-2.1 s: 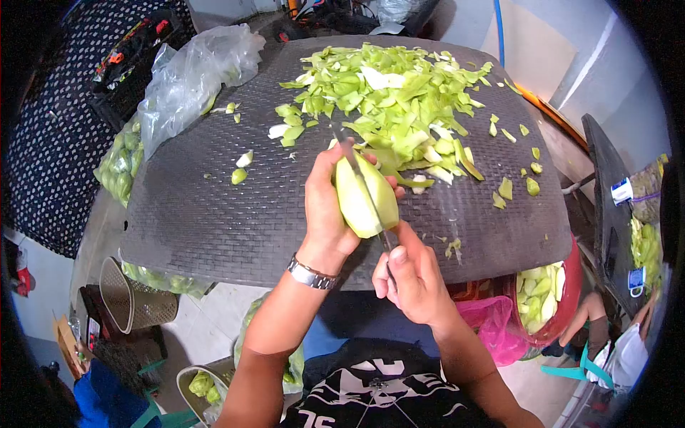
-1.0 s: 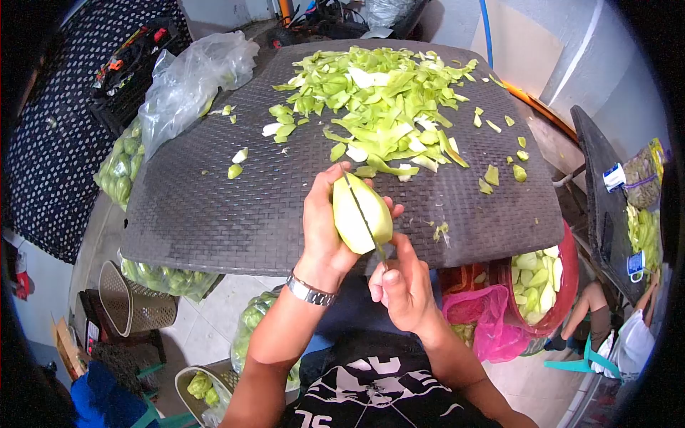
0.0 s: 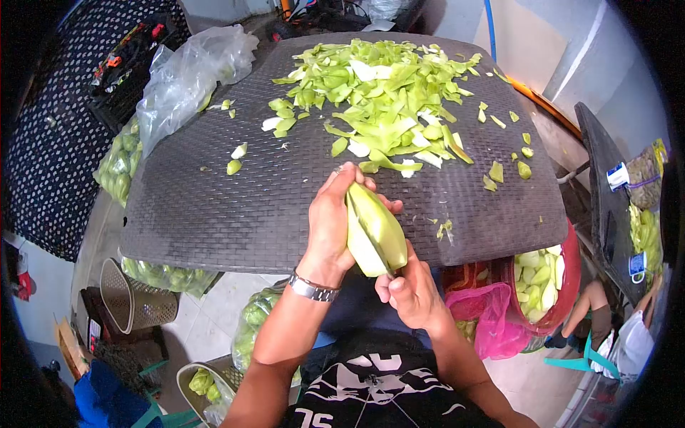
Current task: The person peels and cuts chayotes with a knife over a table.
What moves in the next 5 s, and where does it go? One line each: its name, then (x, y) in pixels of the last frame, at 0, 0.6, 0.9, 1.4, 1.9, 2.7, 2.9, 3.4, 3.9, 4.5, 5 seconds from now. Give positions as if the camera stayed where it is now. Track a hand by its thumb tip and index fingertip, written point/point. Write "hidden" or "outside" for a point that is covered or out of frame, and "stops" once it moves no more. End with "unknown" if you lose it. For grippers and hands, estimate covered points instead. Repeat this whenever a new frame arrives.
large knife with black handle: (376, 249) (379, 249) (389, 237) (378, 207) (386, 226) (394, 217) (396, 217) (410, 203) (445, 190) (409, 264) (407, 251)
peeled chayote, cut to a half: (375, 231) (372, 225) (371, 221) (368, 211) (375, 222) (379, 214) (382, 212) (356, 203) (365, 201) (355, 178) (352, 176)
left hand: (347, 166)/(360, 177) (301, 173)/(360, 169) (295, 178)/(359, 160) (283, 142)/(284, 124) (397, 194)/(386, 173) (371, 190)/(379, 174) (374, 182)/(374, 157) (364, 209)/(320, 164) (377, 204)/(371, 178) (323, 153)/(362, 144) (322, 150)/(359, 141)
right hand: (390, 277)/(383, 238) (386, 272)/(380, 244) (402, 262)/(384, 264) (398, 249)/(405, 227) (398, 249)/(405, 244) (415, 237)/(415, 211) (408, 236)/(419, 219) (415, 213)/(412, 233) (446, 213)/(435, 217) (417, 302)/(421, 249) (413, 293)/(423, 241)

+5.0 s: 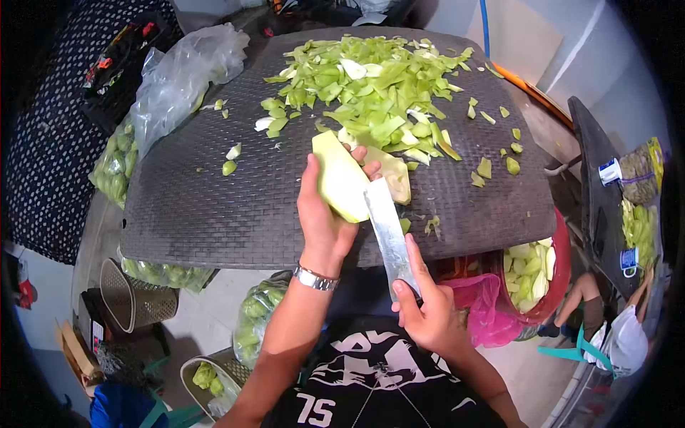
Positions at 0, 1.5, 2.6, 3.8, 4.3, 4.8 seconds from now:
large knife with black handle: (394, 248) (408, 137) (384, 249) (389, 246) (388, 247) (397, 253)
peeled chayote, cut to a half: (341, 179) (342, 204) (329, 190) (351, 199) (353, 199) (341, 197)
left hand: (313, 155)/(348, 144) (309, 174)/(347, 173) (298, 169)/(327, 158) (328, 172)/(352, 167) (330, 177)/(351, 164) (310, 172)/(339, 161)
right hand: (400, 287)/(409, 238) (427, 145)/(423, 148) (392, 290)/(400, 240) (399, 284)/(401, 239) (397, 284)/(395, 244) (408, 280)/(401, 246)

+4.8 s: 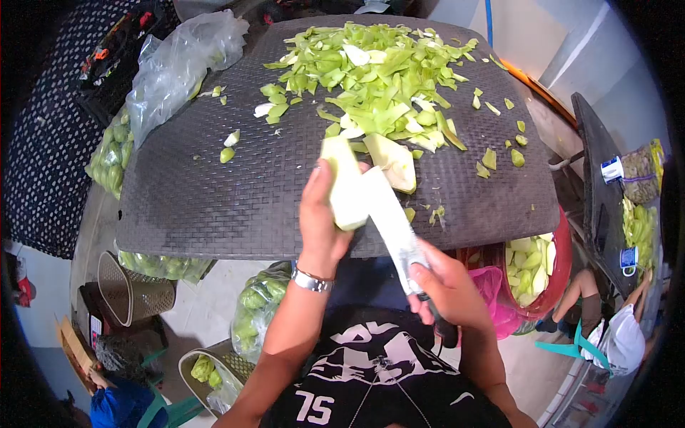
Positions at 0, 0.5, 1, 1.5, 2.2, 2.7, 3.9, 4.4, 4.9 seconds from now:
large knife with black handle: (402, 244) (374, 258) (368, 256) (369, 251) (375, 242) (373, 248) (387, 224) (391, 224) (379, 235)
peeled chayote, cut to a half: (345, 184) (330, 179) (333, 180) (336, 179) (344, 186) (342, 197) (341, 191) (340, 187) (341, 183)
left hand: (312, 158)/(343, 147) (293, 158)/(334, 144) (293, 156)/(338, 143) (296, 159)/(341, 145) (301, 175)/(348, 155) (290, 175)/(350, 175) (315, 169)/(346, 161) (317, 171)/(340, 158) (307, 173)/(355, 165)
right hand: (414, 272)/(407, 236) (392, 283)/(407, 254) (387, 282)/(402, 277) (388, 279)/(402, 275) (390, 270)/(405, 266) (389, 273)/(408, 267) (410, 241)/(390, 272) (395, 259)/(396, 261) (383, 266)/(381, 269)

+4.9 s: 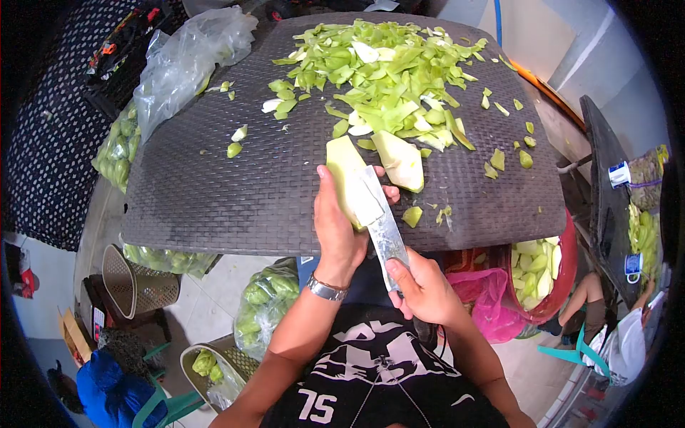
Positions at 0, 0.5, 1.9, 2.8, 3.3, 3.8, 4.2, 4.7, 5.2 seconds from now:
large knife with black handle: (385, 233) (383, 231) (484, 177) (471, 145) (478, 170) (409, 154) (340, 212) (340, 199) (427, 108)
peeled chayote, cut to a half: (348, 180) (352, 160) hidden hidden hidden hidden hidden hidden hidden
peeled chayote half: (400, 162) (400, 162) (400, 162) (403, 166) (370, 161) (333, 156) (352, 175) (362, 173) (352, 175)
left hand: (314, 169)/(363, 162) (334, 170)/(373, 174) (516, 288)/(521, 282) (410, 168)/(371, 175) (435, 157)/(426, 143) (329, 134)/(334, 127) (324, 159)/(346, 152) (336, 156)/(356, 151) (320, 152)/(354, 148)
right hand: (389, 265)/(387, 268) (385, 248)/(377, 261) (476, 178)/(474, 187) (450, 146)/(455, 163) (467, 169)/(463, 180) (410, 200)/(434, 182) (354, 257)/(392, 175) (358, 236)/(396, 172) (452, 126)/(447, 138)

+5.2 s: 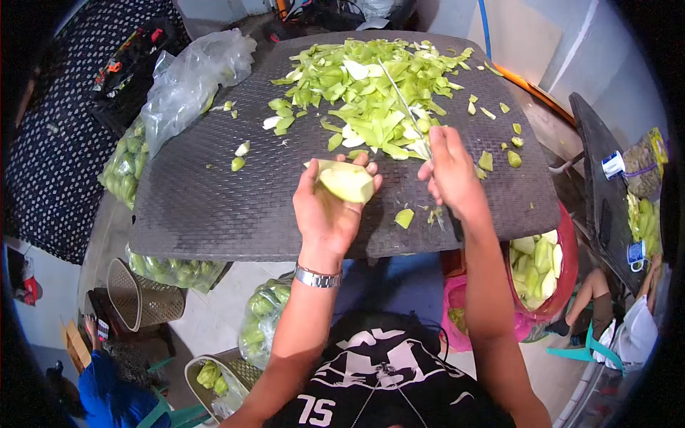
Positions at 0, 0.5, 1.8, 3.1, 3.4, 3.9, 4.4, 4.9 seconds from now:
large knife with black handle: (410, 116) (387, 222) (388, 215) (386, 228) (400, 207) (359, 236) (362, 236) (364, 229)
peeled chayote half: (345, 181) (333, 183) (362, 196) (346, 180) (319, 164) (340, 182) (352, 188) (363, 206)
left hand: (315, 160)/(345, 156) (299, 158)/(335, 150) (327, 167)/(378, 165) (325, 161)/(351, 155) (287, 148)/(321, 134) (298, 148)/(347, 153) (307, 151)/(359, 162) (316, 181)/(370, 184)
right hand: (432, 129)/(430, 142) (393, 254)/(395, 228) (393, 249)/(397, 220) (401, 262)/(400, 258) (422, 257)/(416, 223) (376, 268)/(396, 257) (378, 263)/(399, 256) (383, 252)/(400, 249)

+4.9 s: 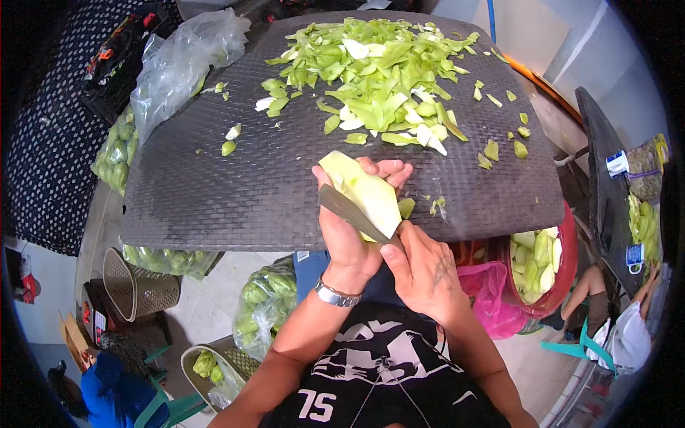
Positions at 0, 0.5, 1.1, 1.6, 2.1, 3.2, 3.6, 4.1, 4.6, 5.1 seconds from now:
large knife with black handle: (362, 221) (359, 224) (353, 225) (348, 218) (366, 205) (357, 227) (356, 228) (358, 227) (355, 226) (356, 212)
peeled chayote half: (362, 196) (356, 199) (355, 197) (345, 198) (338, 192) (331, 186) (330, 187) (330, 188) (328, 193) (353, 198)
left hand: (310, 169)/(370, 172) (300, 181)/(359, 174) (296, 165)/(358, 176) (277, 182)/(341, 162) (394, 222)/(342, 143) (273, 174)/(328, 159) (269, 179)/(328, 160) (268, 184)/(326, 163) (269, 195)/(327, 168) (299, 182)/(357, 166)
right hand: (382, 247)/(401, 243) (378, 251)/(399, 246) (376, 249)/(397, 240) (378, 241)/(391, 241) (400, 226)/(385, 264) (375, 252)/(391, 248) (377, 250)/(394, 248) (376, 248)/(395, 249) (377, 245)/(395, 249) (382, 230)/(379, 223)

